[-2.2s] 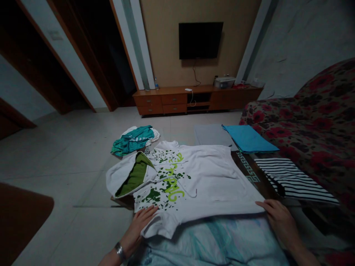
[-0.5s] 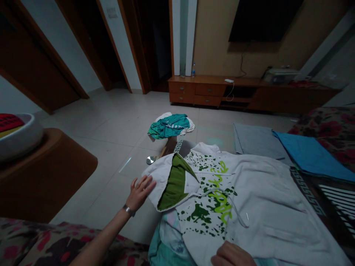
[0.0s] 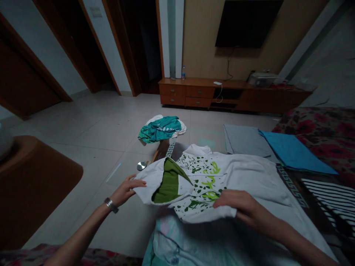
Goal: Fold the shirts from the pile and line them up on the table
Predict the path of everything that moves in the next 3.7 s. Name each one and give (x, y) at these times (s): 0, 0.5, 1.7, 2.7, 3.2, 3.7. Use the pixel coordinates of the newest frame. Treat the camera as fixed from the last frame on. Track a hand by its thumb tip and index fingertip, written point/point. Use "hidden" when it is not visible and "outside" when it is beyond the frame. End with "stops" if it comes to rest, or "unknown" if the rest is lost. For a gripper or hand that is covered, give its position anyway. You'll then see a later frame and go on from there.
white hoodie with green print: (225, 188) (208, 162) (209, 165) (210, 164) (204, 160) (210, 164)
left hand: (141, 189)/(146, 187) (149, 156)/(146, 161) (158, 158)/(158, 157) (188, 160)/(188, 152) (183, 160)/(184, 153) (178, 161)/(180, 154)
right hand: (225, 212)/(216, 213) (199, 137)/(197, 139) (194, 143)/(194, 139) (201, 136)/(202, 135) (217, 144)/(215, 142) (277, 212)/(274, 209)

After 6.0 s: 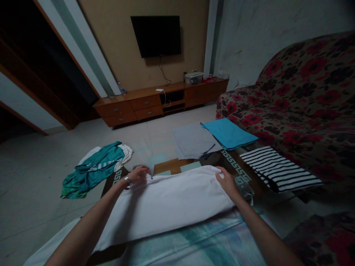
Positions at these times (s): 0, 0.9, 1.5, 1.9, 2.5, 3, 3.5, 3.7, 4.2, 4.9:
white hoodie with green print: (158, 205) (160, 205) (160, 201) (159, 201) (147, 204) (158, 211) (162, 226) (159, 228) (154, 224) (144, 229)
left hand: (143, 179)/(149, 175) (148, 175)/(144, 174) (147, 173)/(143, 173) (146, 172)/(142, 168) (167, 194)/(163, 181) (169, 203)/(164, 189) (174, 215)/(173, 204) (146, 224)/(149, 216) (143, 223)/(135, 210) (131, 224)/(129, 212)
right hand: (217, 175)/(215, 168) (218, 175)/(215, 169) (225, 188)/(220, 184) (224, 172)/(223, 162) (216, 180)/(213, 174) (224, 197)/(228, 196) unknown

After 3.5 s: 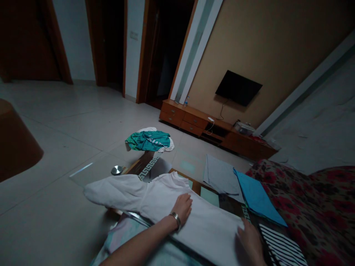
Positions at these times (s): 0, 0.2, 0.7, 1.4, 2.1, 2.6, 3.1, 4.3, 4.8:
white hoodie with green print: (177, 209) (178, 208) (170, 203) (167, 199) (176, 204) (178, 205) (175, 205) (186, 214) (190, 213)
left hand: (191, 209)/(193, 203) (172, 197)/(175, 194) (166, 195)/(166, 182) (162, 189)/(164, 181) (157, 187)/(160, 182) (173, 191)/(176, 184) (174, 201)/(180, 191) (106, 176)/(103, 171) (122, 164)/(119, 165)

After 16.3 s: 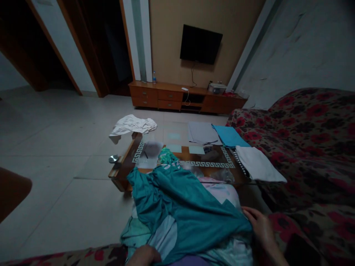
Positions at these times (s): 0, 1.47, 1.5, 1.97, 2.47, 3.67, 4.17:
teal sports jersey: (186, 207) (188, 205) (188, 205) (185, 203) (185, 196) (194, 163) (187, 187)
right hand: (243, 210)/(241, 209) (203, 232)/(204, 229) (203, 227)/(204, 226) (204, 219)/(205, 215) (216, 203)/(213, 207) (245, 166)/(242, 166) (227, 183)/(224, 181)

